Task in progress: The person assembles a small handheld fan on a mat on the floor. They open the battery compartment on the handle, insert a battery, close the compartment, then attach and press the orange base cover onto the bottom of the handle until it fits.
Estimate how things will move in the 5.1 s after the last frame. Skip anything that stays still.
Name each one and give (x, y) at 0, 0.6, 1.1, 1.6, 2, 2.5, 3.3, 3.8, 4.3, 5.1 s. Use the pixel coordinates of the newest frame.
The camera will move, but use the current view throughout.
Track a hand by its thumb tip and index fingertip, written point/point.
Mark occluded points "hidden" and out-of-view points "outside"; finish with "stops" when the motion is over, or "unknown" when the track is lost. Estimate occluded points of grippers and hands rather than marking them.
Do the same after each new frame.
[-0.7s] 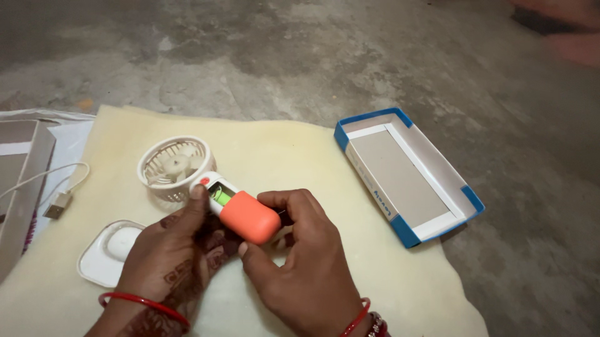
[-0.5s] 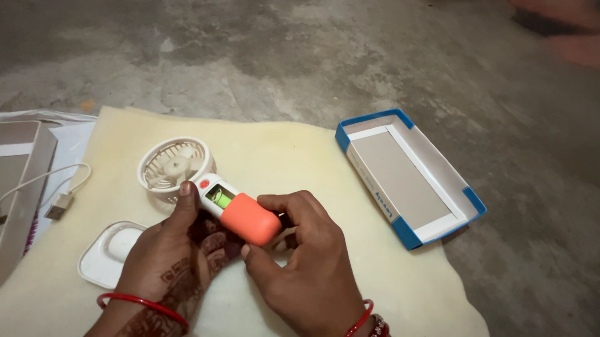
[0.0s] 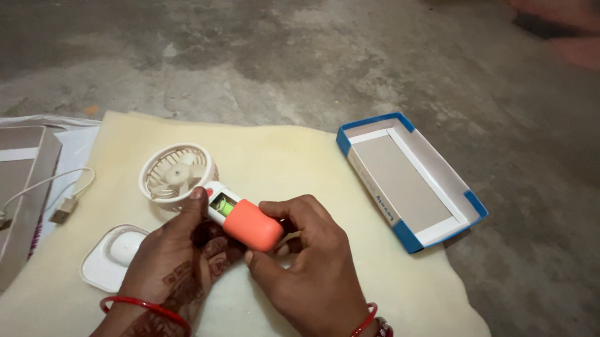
white handheld mini fan: (199, 190) (202, 187) (204, 187) (202, 186) (209, 187) (218, 190) (220, 189) (221, 179) (226, 183) (232, 176)
orange handle cover: (253, 226) (249, 226) (247, 231) (245, 235) (243, 234) (242, 232) (236, 232) (237, 225) (236, 227) (240, 216)
left hand: (194, 189)/(222, 205) (194, 190)/(221, 207) (191, 191)/(220, 212) (189, 190)/(220, 211) (195, 193)/(222, 213) (201, 195)/(233, 207) (202, 198)/(232, 204) (203, 192)/(239, 201) (199, 196)/(246, 212) (207, 182)/(254, 196)
right hand: (253, 254)/(260, 213) (242, 261)/(260, 218) (241, 260)/(258, 224) (240, 263)/(255, 226) (232, 262)/(255, 228) (225, 263)/(252, 226) (212, 276)/(247, 227) (224, 266)/(251, 216) (228, 261)/(249, 218) (225, 257)/(262, 199)

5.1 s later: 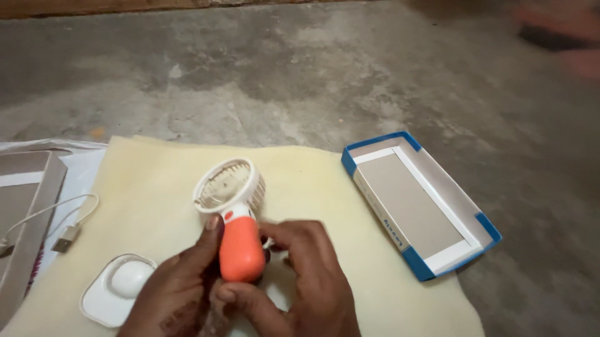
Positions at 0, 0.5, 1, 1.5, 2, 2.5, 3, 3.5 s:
white handheld mini fan: (232, 205) (228, 186) (226, 185) (214, 193) (196, 197) (150, 183) (143, 196) (193, 200)
orange handle cover: (241, 249) (220, 222) (220, 221) (232, 229) (220, 233) (197, 212) (180, 229) (236, 231)
left hand: (207, 211)/(256, 226) (190, 197)/(236, 208) (189, 204)/(230, 209) (201, 202)/(236, 208) (189, 211)/(222, 223) (151, 188)/(198, 200) (155, 200)/(197, 213) (208, 221)/(237, 231)
right hand: (224, 296)/(264, 230) (224, 264)/(243, 223) (213, 283)/(227, 228) (238, 265)/(247, 234) (226, 271)/(235, 258) (184, 303)/(177, 241) (180, 263)/(180, 252) (263, 268)/(275, 268)

